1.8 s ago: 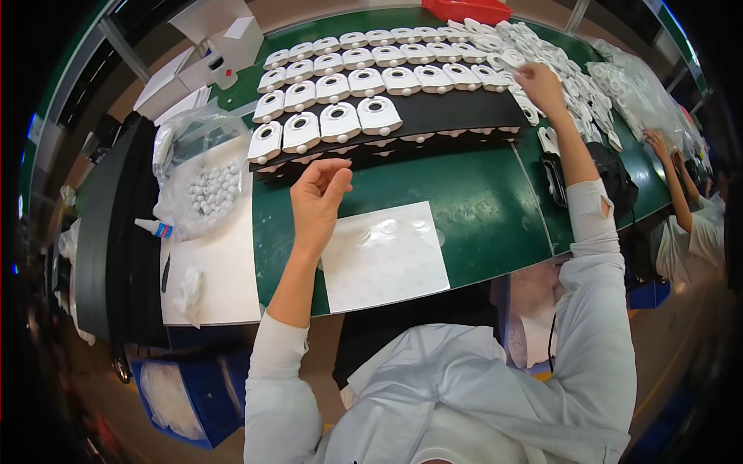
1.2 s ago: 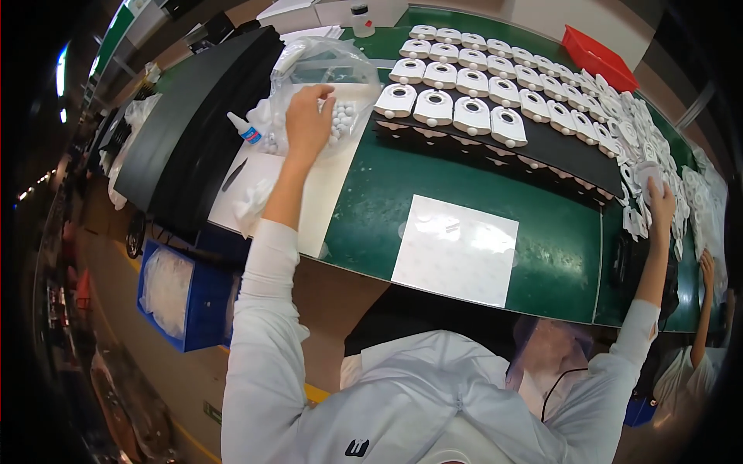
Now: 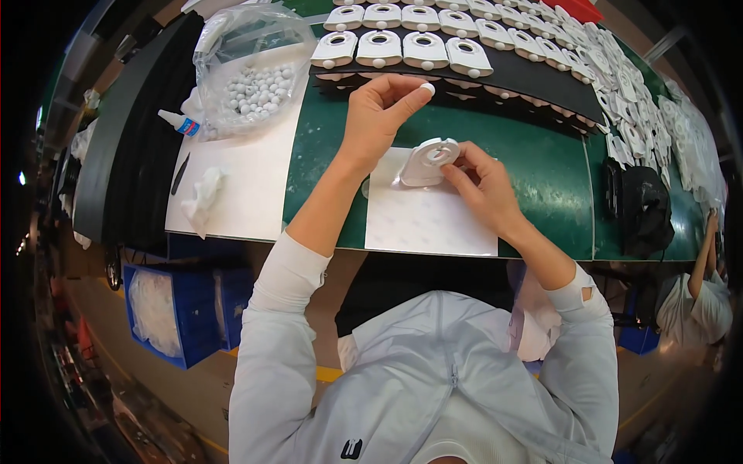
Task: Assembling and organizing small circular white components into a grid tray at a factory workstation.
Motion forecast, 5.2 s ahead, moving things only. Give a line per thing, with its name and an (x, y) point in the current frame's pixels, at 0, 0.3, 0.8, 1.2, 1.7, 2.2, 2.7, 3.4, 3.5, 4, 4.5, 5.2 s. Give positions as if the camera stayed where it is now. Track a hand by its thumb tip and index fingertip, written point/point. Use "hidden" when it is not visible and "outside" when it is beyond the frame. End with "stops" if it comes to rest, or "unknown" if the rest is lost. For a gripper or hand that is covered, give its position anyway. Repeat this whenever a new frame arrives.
white plastic housing with round hole: (428, 162) (439, 155) (432, 158) (498, 129) (486, 156) (503, 125) (493, 136) (521, 70) (509, 67) stops
small white round knob: (427, 89) (429, 92) (427, 91) (443, 110) (447, 116) (455, 128) (461, 152) (524, 89) (515, 84) (518, 82) hidden hidden
white glue bottle with blue label: (182, 123) (182, 123) (182, 123) (182, 123) (182, 123) (182, 123) (182, 123) (182, 123) (182, 123) (182, 123) (182, 123) (213, 65)
white glue bottle cap: (166, 115) (166, 115) (166, 115) (166, 115) (166, 115) (166, 115) (166, 115) (166, 115) (166, 115) (166, 115) (166, 115) (151, 70)
left hand: (429, 96)/(426, 86) (430, 101)/(426, 89) (428, 98)/(425, 87) (438, 117)/(439, 102) (444, 122)/(448, 110) (453, 139)/(455, 121) (460, 169)/(460, 136) (565, 426)/(578, 421) (564, 452)/(575, 447) (477, 457)/outside (147, 138)/(130, 132) (184, 66)/(179, 53)
right hand: (447, 169)/(444, 161) (453, 161)/(451, 155) (449, 165)/(442, 153) (495, 140)/(482, 127) (497, 165)/(500, 160) (500, 132)/(498, 123) (489, 145)/(486, 136) (528, 64)/(522, 68) (518, 59)/(514, 65) (540, 69)/(539, 54) (569, 149)/(567, 136) (509, 148)/(492, 136)

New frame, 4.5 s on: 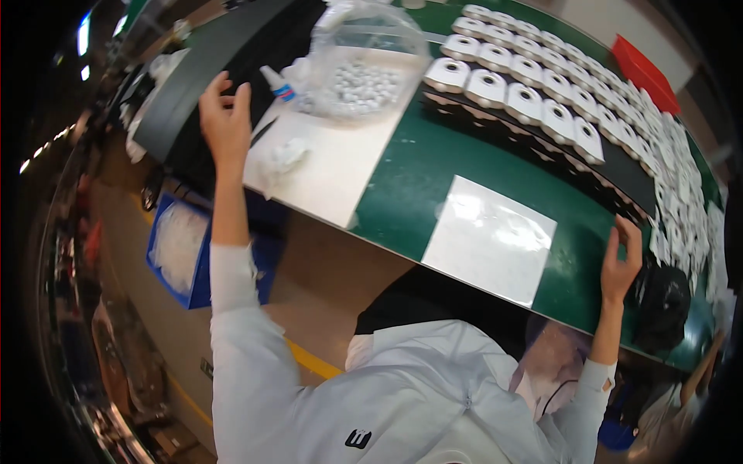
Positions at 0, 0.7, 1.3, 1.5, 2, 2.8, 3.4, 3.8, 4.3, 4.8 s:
white glue bottle with blue label: (281, 87) (341, 50) (559, 179) (542, 200) (530, 213) (551, 196) (530, 178) (524, 191) (272, 84) (271, 97)
white glue bottle cap: (268, 74) (284, 30) (495, 90) (468, 101) (485, 114) (495, 125) (501, 145) (509, 154) (258, 65) (255, 80)
left hand: (245, 88)/(228, 76) (320, 40)/(316, 26) (496, 94)/(501, 94) (480, 101)/(477, 93) (497, 124)/(492, 113) (498, 125)/(497, 115) (509, 148)/(509, 145) (517, 166)/(524, 159) (269, 66)/(262, 67) (264, 76)/(242, 74)
right hand: (616, 229)/(617, 216) (569, 214)/(558, 199) (549, 180)/(557, 171) (533, 202)/(543, 184) (516, 209)/(528, 202) (552, 182)/(546, 184) (535, 185)/(539, 171) (542, 182)/(512, 187) (568, 169)/(541, 163) (561, 169)/(539, 164)

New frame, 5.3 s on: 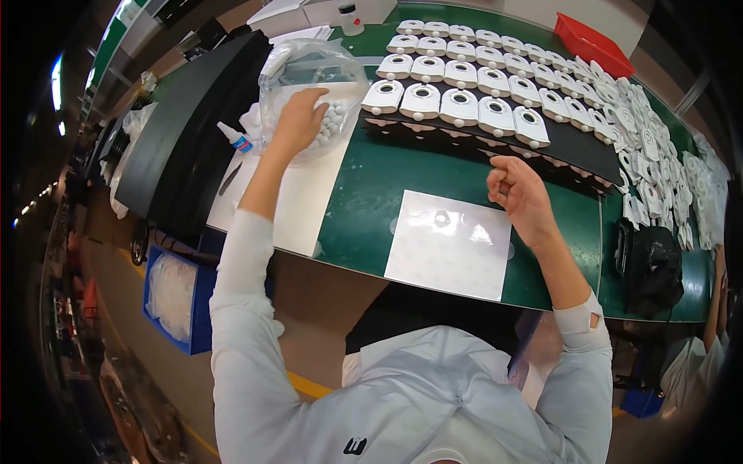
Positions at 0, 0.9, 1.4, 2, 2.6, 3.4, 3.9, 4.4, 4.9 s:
white plastic housing with round hole: hidden hidden (640, 199) (490, 205) (454, 209) (525, 174) (524, 173) (523, 174) (544, 132)
handful of small white knobs: hidden hidden (302, 117) (441, 167) (426, 161) (447, 176) stops
left hand: (324, 103)/(325, 90) (328, 86)/(314, 94) (299, 99)/(315, 94) (462, 134)/(481, 132) (447, 129)/(456, 124) (471, 154)/(474, 155) (477, 166)/(484, 161) (480, 169)/(483, 176) (462, 146)/(468, 162)
right hand: (513, 163)/(493, 163) (644, 194)/(650, 196) (637, 200)/(655, 198) (501, 217)/(498, 202) (466, 216)/(468, 210) (520, 183)/(514, 171) (521, 181)/(515, 168) (519, 181)/(515, 168) (561, 148)/(564, 129)

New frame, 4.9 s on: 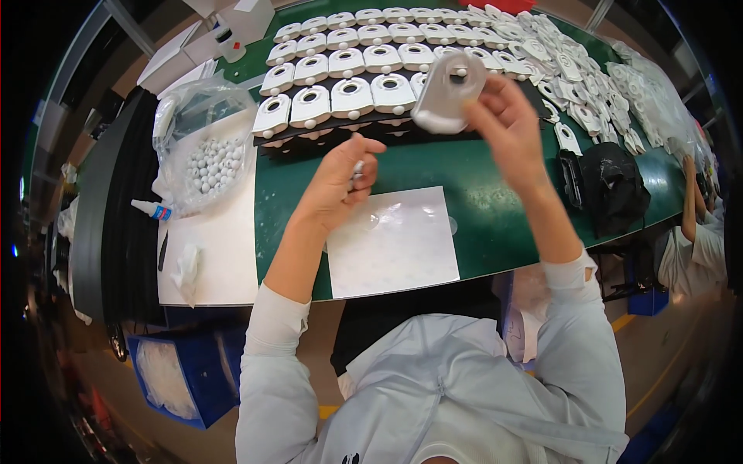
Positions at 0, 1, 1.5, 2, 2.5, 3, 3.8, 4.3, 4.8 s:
white plastic housing with round hole: (448, 93) (473, 92) stops
white plastic housing with round hole: (567, 138) (567, 138) (575, 134) (417, 181) (381, 206) (420, 172) (435, 150) (472, 90) (503, 93)
handful of small white knobs: (356, 173) (344, 174) (346, 178) (341, 177) (340, 174) (346, 181) (366, 166) (356, 163) (340, 184)
left hand: (365, 138)/(377, 152) (350, 135)/(364, 138) (355, 132)/(372, 138) (360, 138)/(366, 128) (355, 133)/(364, 119) (367, 140)/(376, 124) (406, 188)/(397, 161) (386, 163)/(380, 150) (359, 152)/(367, 144)
right hand: (472, 103)/(470, 82) (572, 132)/(578, 127) (575, 134)/(587, 125) (436, 185)/(428, 177) (397, 211)/(394, 203) (418, 182)/(410, 169) (437, 160)/(426, 151) (494, 100)/(491, 83) (515, 87)/(511, 87)

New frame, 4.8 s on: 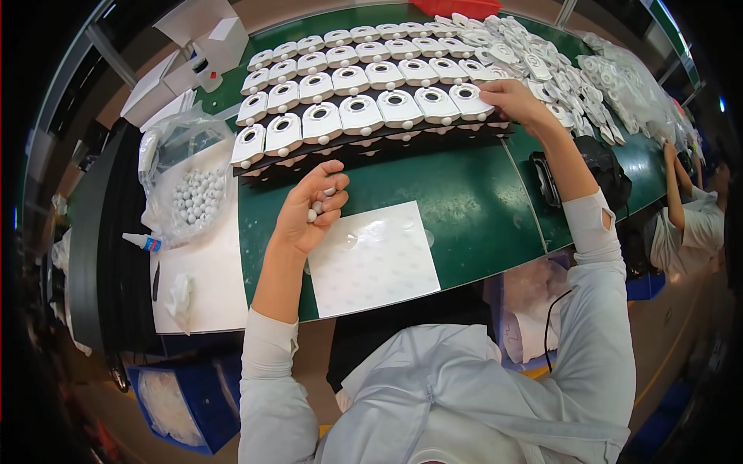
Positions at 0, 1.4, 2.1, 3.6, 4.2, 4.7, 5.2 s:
white plastic housing with round hole: hidden (432, 187) (354, 228) (409, 167) (382, 167) (507, 98) (495, 102)
left hand: (331, 176)/(338, 168) (325, 160)/(333, 153) (321, 157)/(334, 146) (363, 184)/(362, 182) (368, 210)/(343, 193) (78, 265)/(75, 271) (88, 331)/(101, 340)
right hand: (480, 94)/(477, 94) (443, 196)/(445, 183) (372, 228)/(369, 220) (412, 173)/(403, 159) (401, 169)/(391, 153) (519, 92)/(515, 91) (512, 97)/(510, 96)

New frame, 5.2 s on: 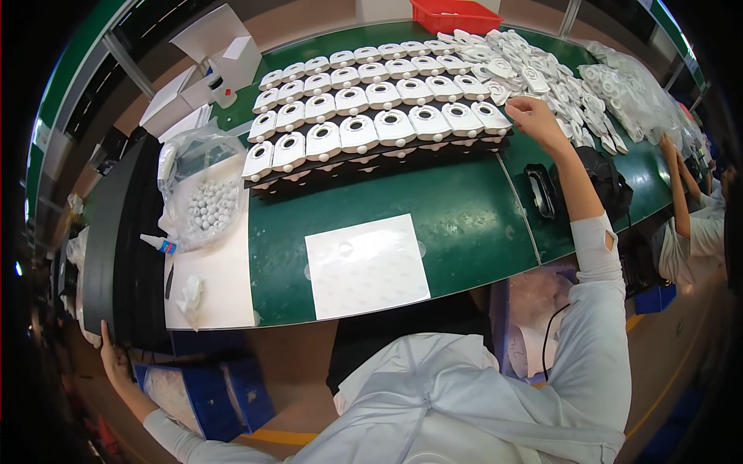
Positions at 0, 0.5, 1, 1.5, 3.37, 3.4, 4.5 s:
black foam sheet: (104, 238) (98, 259) (89, 228) (51, 137) (366, 99) (363, 100) (359, 105)
left hand: (100, 322)/(112, 332) (102, 330)/(107, 338) (59, 308)/(65, 309) (66, 280)/(70, 276) (238, 141)/(234, 158) (235, 142)/(231, 160) (272, 189)/(289, 203)
right hand: (507, 110)/(507, 109) (508, 124)/(508, 118) (550, 107)/(547, 97) (555, 107)/(545, 99) (495, 99)/(494, 99) (493, 98)/(492, 97) (563, 124)/(572, 116)

